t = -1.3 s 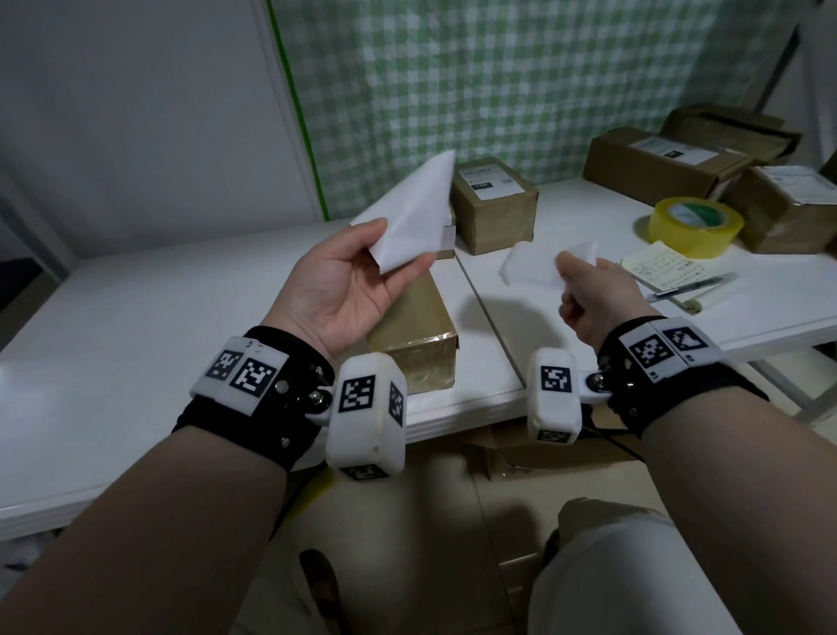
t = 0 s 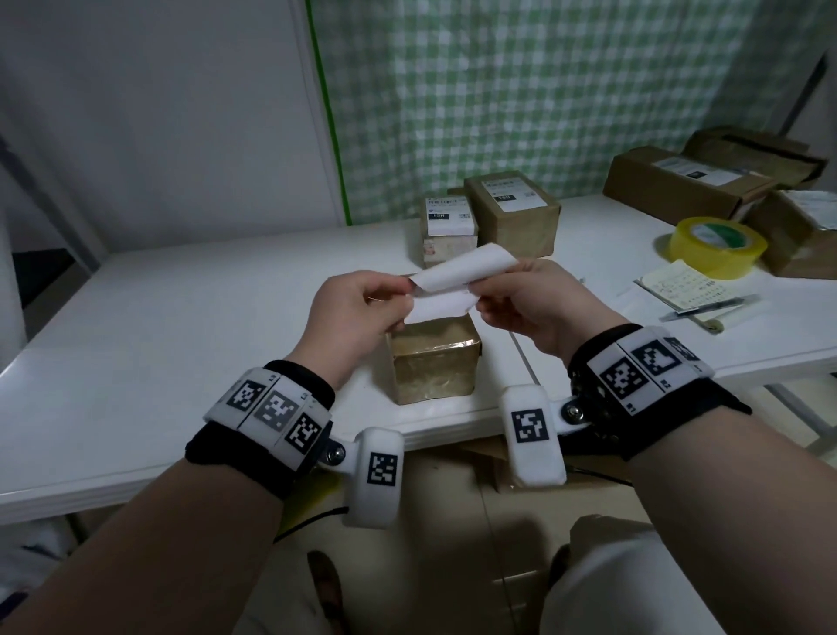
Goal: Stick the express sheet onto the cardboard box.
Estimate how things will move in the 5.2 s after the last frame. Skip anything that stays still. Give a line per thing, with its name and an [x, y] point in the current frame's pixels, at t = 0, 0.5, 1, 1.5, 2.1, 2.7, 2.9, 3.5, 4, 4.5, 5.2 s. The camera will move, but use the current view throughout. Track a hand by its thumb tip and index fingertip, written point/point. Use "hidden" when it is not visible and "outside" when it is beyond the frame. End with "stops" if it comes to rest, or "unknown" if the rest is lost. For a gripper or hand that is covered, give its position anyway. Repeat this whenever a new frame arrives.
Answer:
white express label sheet: [451, 281] [443, 307] [440, 311] [432, 310] [437, 343] [454, 338] [453, 336] [445, 340] [445, 338] [409, 329] [438, 341]
taped brown cardboard box: [434, 351] [434, 351] [434, 351] [425, 354] [444, 371] [450, 360] [451, 359] [451, 362] [453, 367] [450, 370] [437, 368]
left hand: [412, 298]/[418, 283] [409, 331]/[413, 313] [404, 327]/[416, 313] [451, 358]/[422, 298] [443, 392]/[410, 280] [444, 386]/[410, 280] [442, 388]/[404, 279] [447, 383]/[389, 286] [421, 382]/[413, 291] [509, 301]/[486, 281] [443, 374]/[408, 294]
right hand: [470, 290]/[470, 282] [456, 321]/[457, 303] [447, 325]/[460, 290] [447, 297]/[467, 291] [428, 282]/[433, 257] [479, 278]/[484, 261] [485, 257]/[496, 255] [441, 277]/[435, 269] [475, 319]/[471, 299] [466, 310]/[452, 309] [475, 313]/[467, 308]

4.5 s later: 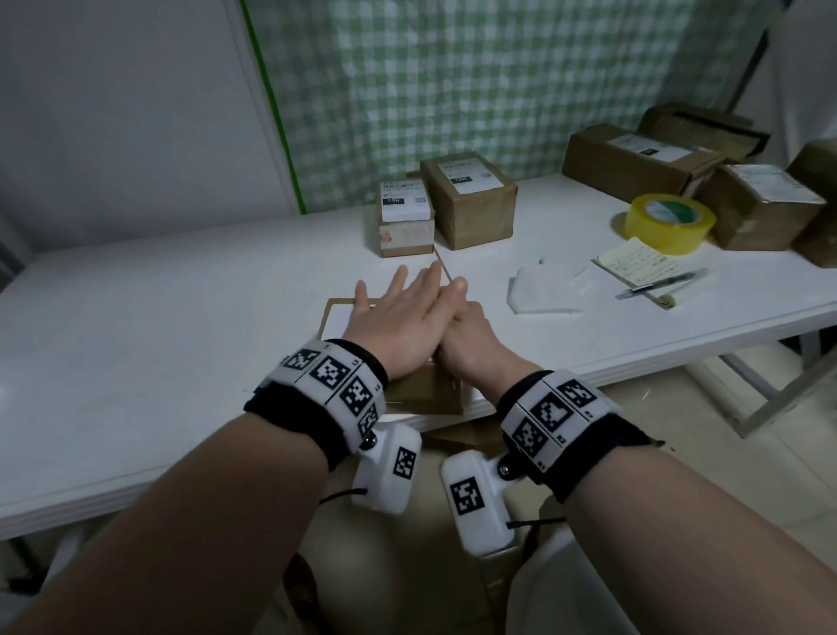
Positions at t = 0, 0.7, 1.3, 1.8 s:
white express label sheet: [360, 321] [391, 331] [317, 180] [356, 187]
taped brown cardboard box: [403, 361] [390, 360] [329, 207] [360, 215]
left hand: [460, 286]/[439, 267] [395, 365]/[359, 284] [342, 210]/[314, 199] [389, 195]/[356, 199]
right hand: [416, 298]/[406, 297] [428, 300]/[421, 295] [441, 238]/[438, 249] [437, 238]/[425, 234]

